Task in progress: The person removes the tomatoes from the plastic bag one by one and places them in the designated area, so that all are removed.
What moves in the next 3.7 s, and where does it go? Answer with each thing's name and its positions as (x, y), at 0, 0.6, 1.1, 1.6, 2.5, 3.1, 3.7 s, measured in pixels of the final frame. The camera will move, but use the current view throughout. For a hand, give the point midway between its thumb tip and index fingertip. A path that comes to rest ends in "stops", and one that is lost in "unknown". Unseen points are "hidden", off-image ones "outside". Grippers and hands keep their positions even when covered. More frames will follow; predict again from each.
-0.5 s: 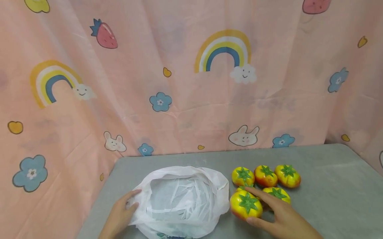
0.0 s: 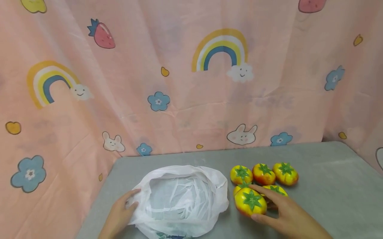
yellow-red tomato with green top: (251, 202) (265, 192) (280, 184) (291, 181) (300, 187) (303, 194) (302, 195)
right hand: (254, 200) (269, 188) (285, 180) (298, 176) (306, 183) (308, 191) (306, 194)

